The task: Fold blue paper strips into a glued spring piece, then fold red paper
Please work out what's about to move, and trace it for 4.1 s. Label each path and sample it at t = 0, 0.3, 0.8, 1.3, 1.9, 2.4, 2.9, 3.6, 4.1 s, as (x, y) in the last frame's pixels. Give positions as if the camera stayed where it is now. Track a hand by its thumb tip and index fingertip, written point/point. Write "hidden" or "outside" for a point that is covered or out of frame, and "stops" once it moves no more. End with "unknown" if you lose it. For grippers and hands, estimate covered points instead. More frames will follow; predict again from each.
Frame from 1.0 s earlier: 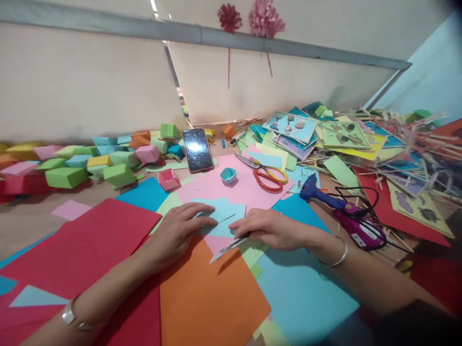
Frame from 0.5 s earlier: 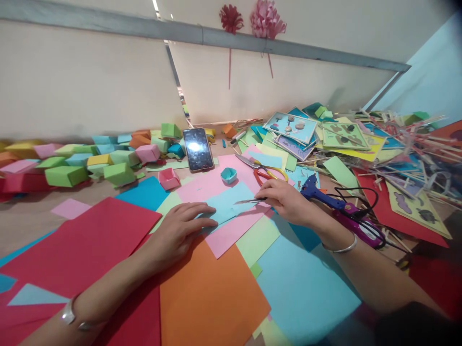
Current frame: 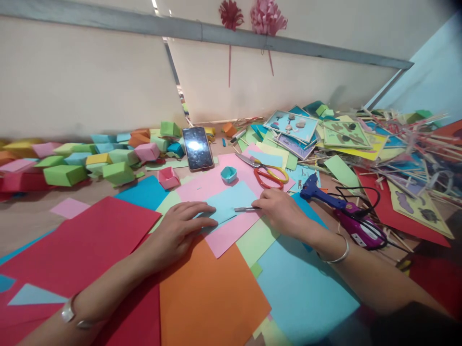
silver craft knife: (249, 210) (249, 213) (249, 214) (249, 216) (243, 219) (244, 222) (241, 224) (241, 226) (238, 233)
light blue paper strip with lengthwise folds: (227, 204) (226, 204) (229, 205) (229, 206) (230, 206) (232, 207) (232, 208) stops
left hand: (205, 225)/(216, 226) (204, 225)/(216, 226) (206, 225)/(222, 223) (206, 225)/(223, 224) (205, 224)/(222, 223) (211, 230)/(230, 225) (211, 230)/(229, 226) (207, 236)/(219, 235) (207, 242)/(222, 237)
right hand: (264, 208)/(253, 209) (261, 210)/(251, 214) (259, 212)/(260, 218) (258, 213)/(260, 219) (254, 214)/(256, 220) (252, 215)/(260, 220) (249, 219)/(256, 225) (252, 219)/(250, 224) (252, 225)/(249, 229)

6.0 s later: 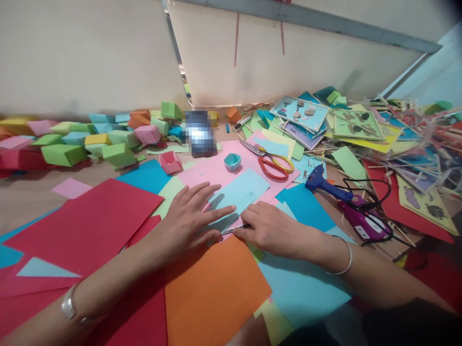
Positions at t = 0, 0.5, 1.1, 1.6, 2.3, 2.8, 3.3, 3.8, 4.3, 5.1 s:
silver craft knife: (237, 229) (232, 234) (244, 244) (244, 244) (244, 244) (244, 244) (244, 244) (244, 244) (244, 244) (240, 238)
light blue paper strip with lengthwise folds: (237, 198) (234, 201) (230, 207) (234, 204) (230, 208) (228, 214) (232, 213) (232, 221) (239, 210) (222, 196)
flat light blue paper rectangle: hidden hidden hidden hidden hidden hidden (232, 197) (238, 200) (254, 201) (254, 201)
thin light blue paper offcut: hidden hidden (250, 207) (281, 144) (353, 176) stops
left hand: (220, 228)/(231, 212) (209, 233)/(217, 228) (201, 214)/(227, 201) (204, 216)/(227, 201) (215, 223)/(216, 209) (212, 225)/(217, 208) (209, 223)/(205, 237) (211, 223)/(219, 215) (219, 221)/(232, 207) (199, 202)/(199, 207)
right hand: (236, 232)/(243, 232) (230, 241)/(237, 240) (247, 204)/(240, 202) (279, 165)/(283, 166) (249, 204)/(232, 186) (247, 203)/(237, 199) (255, 197)/(253, 208) (249, 212)/(246, 216) (252, 212)/(254, 220) (259, 236)/(263, 239)

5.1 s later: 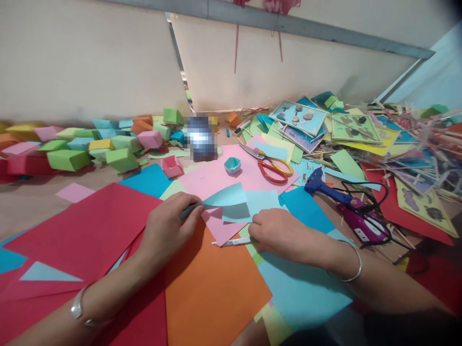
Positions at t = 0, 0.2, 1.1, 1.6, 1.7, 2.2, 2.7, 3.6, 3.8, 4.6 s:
silver craft knife: (240, 241) (253, 222) (303, 198) stops
light blue paper strip with lengthwise folds: (222, 199) (224, 200) (219, 198) (228, 205) (229, 206) (232, 205) (231, 209) (229, 218) stops
flat light blue paper rectangle: (254, 205) (254, 205) (225, 228) (226, 198) stops
left hand: (200, 205)/(200, 210) (200, 206)/(201, 211) (196, 203)/(196, 206) (201, 207)/(203, 212) (202, 207)/(204, 213) (208, 208)/(209, 215) (206, 209)/(207, 217) (200, 222)/(203, 231) (201, 226)/(204, 236) (204, 226)/(216, 223)
right hand: (259, 239)/(263, 242) (265, 219)/(267, 222) (238, 261)/(241, 242) (249, 204)/(257, 205) (238, 226)/(250, 207) (253, 201)/(254, 207) (255, 203)/(251, 209) (250, 210)/(253, 222) (250, 212)/(253, 223) (244, 216)/(244, 219)

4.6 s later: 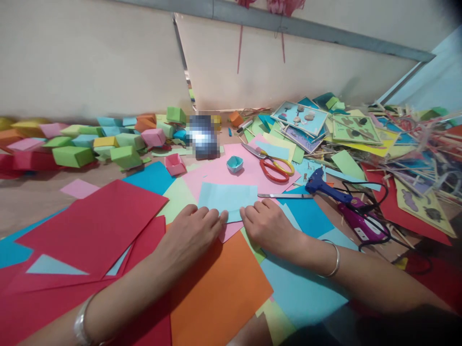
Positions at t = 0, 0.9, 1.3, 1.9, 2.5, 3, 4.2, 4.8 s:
light blue paper strip with lengthwise folds: (234, 215) (232, 215) (223, 195) (228, 196) (229, 214) (232, 222) (234, 207) (235, 208)
left hand: (207, 224)/(218, 220) (193, 227)/(197, 240) (189, 192)/(188, 206) (194, 191)/(192, 209) (219, 223)/(222, 224) (226, 228)/(219, 244) (208, 222)/(219, 225) (222, 222)/(225, 203)
right hand: (245, 214)/(245, 217) (261, 212)/(259, 221) (255, 197)/(258, 208) (256, 191)/(262, 198) (274, 204)/(249, 195) (237, 217)/(248, 223) (251, 199)/(249, 190) (252, 198)/(244, 196)

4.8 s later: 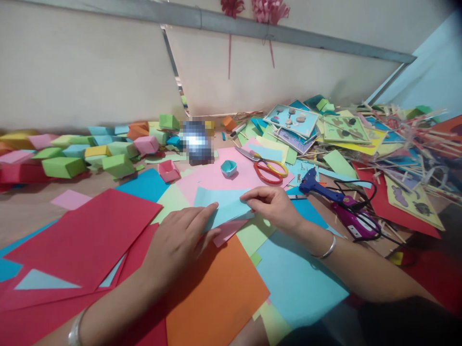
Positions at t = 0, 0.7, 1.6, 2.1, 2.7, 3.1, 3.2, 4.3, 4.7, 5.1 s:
light blue paper strip with lengthwise folds: (230, 212) (228, 225) (225, 242) (227, 242) (232, 241) (234, 240) (231, 241) (231, 241) (220, 244) (224, 243)
left hand: (216, 226)/(219, 207) (208, 222)/(210, 227) (204, 234)/(204, 242) (201, 242)/(200, 255) (199, 243)/(209, 250) (203, 242)/(222, 235) (205, 242)/(221, 236) (187, 252)/(190, 266) (157, 266)/(166, 279) (192, 235)/(194, 243)
right hand: (246, 201)/(239, 200) (245, 212)/(238, 212) (240, 220)/(245, 230) (241, 222)/(250, 232) (241, 230)/(251, 235) (241, 233)/(250, 238) (240, 234)/(243, 236) (261, 238)/(263, 245) stops

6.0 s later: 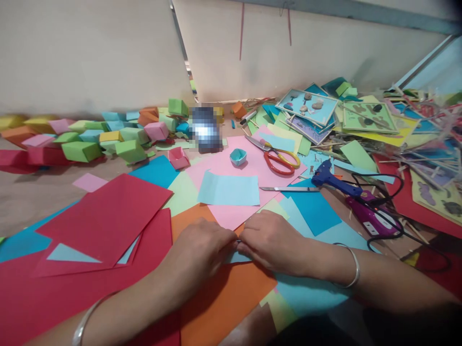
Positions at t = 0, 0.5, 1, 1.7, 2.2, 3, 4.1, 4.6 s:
light blue paper strip with lengthwise folds: (238, 255) (230, 226) (228, 202) (228, 199) (232, 211) (235, 208) stops
left hand: (231, 237)/(224, 257) (209, 213)/(208, 222) (192, 185)/(193, 167) (210, 206)/(210, 211) (222, 218)/(216, 217) (219, 206)/(215, 219) (219, 204)/(210, 218) (217, 204)/(206, 214)
right hand: (236, 245)/(247, 245) (255, 217)/(262, 226) (254, 204)/(252, 215) (248, 202)/(244, 195) (255, 200)/(255, 208) (250, 203)/(256, 206) stops

